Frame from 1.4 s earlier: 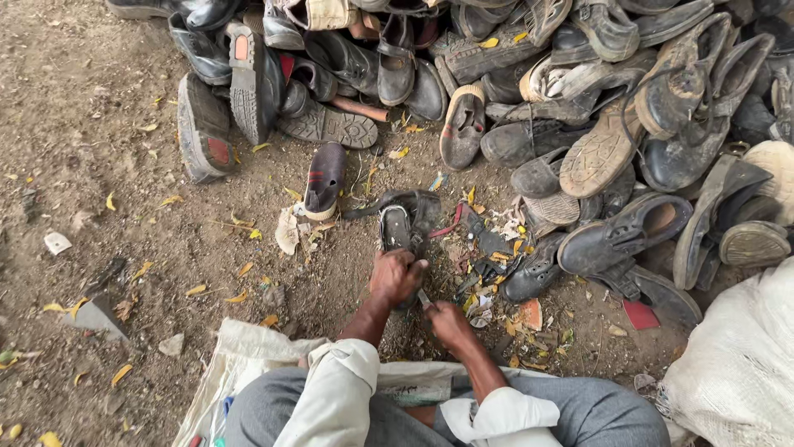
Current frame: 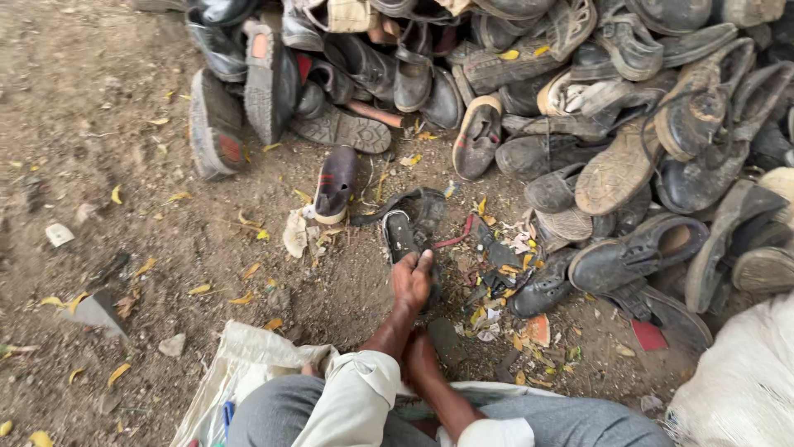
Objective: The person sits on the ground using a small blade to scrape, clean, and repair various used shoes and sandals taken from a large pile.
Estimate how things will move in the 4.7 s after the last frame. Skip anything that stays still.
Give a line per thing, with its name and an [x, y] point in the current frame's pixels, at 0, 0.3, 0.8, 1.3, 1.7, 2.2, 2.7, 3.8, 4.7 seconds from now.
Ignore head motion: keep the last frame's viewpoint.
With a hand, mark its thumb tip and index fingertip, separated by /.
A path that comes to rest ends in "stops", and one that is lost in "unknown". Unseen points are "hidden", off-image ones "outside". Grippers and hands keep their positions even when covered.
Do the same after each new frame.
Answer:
worn black shoe: [408, 255] [405, 259] [396, 266] [399, 263] [392, 250] [403, 262] [399, 265] [390, 256] [395, 254]
small knife with pink handle: hidden [405, 367] [430, 319] [424, 278] [427, 247] [443, 312] [435, 309] [397, 266] [409, 290]
left hand: [428, 254]/[425, 272] [427, 255]/[422, 271] [369, 282]/[348, 274] [379, 271]/[363, 261] [373, 272]/[354, 263] [384, 258]/[374, 251] [397, 268]/[384, 254] [374, 260]/[376, 236] [382, 255]/[377, 252]
right hand: [400, 334]/[395, 351] [403, 325]/[397, 339] [424, 325]/[430, 326] [418, 285]/[426, 286] [429, 267]/[426, 268] [446, 317]/[444, 298] [448, 322]/[443, 304] [401, 275]/[399, 259] [423, 305]/[405, 281]

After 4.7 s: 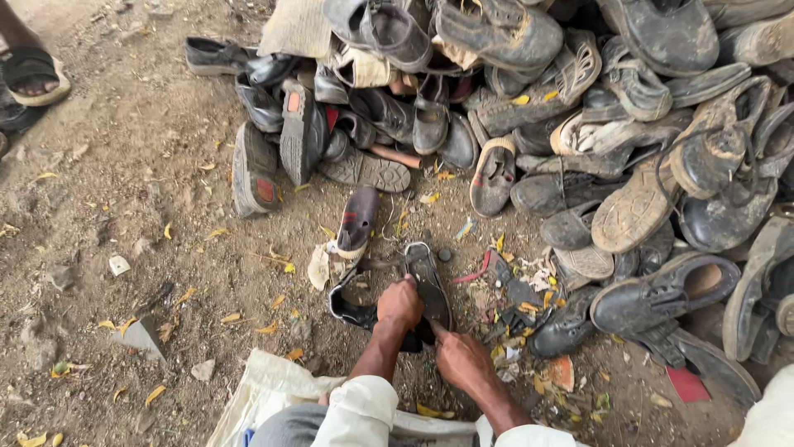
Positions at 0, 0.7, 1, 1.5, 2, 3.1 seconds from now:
small knife with pink handle: [437, 329] [432, 337] [440, 345] [434, 349] [431, 345] [464, 341]
left hand: [412, 293]/[408, 290] [416, 295]/[412, 287] [418, 302]/[419, 279] [419, 305]/[399, 273] [431, 316]/[412, 294] [452, 356]/[418, 298]
right hand: [450, 346]/[434, 320] [443, 351]/[433, 342] [446, 360]/[435, 339] [443, 363]/[437, 342] [446, 369]/[434, 346] [468, 355]/[464, 334]

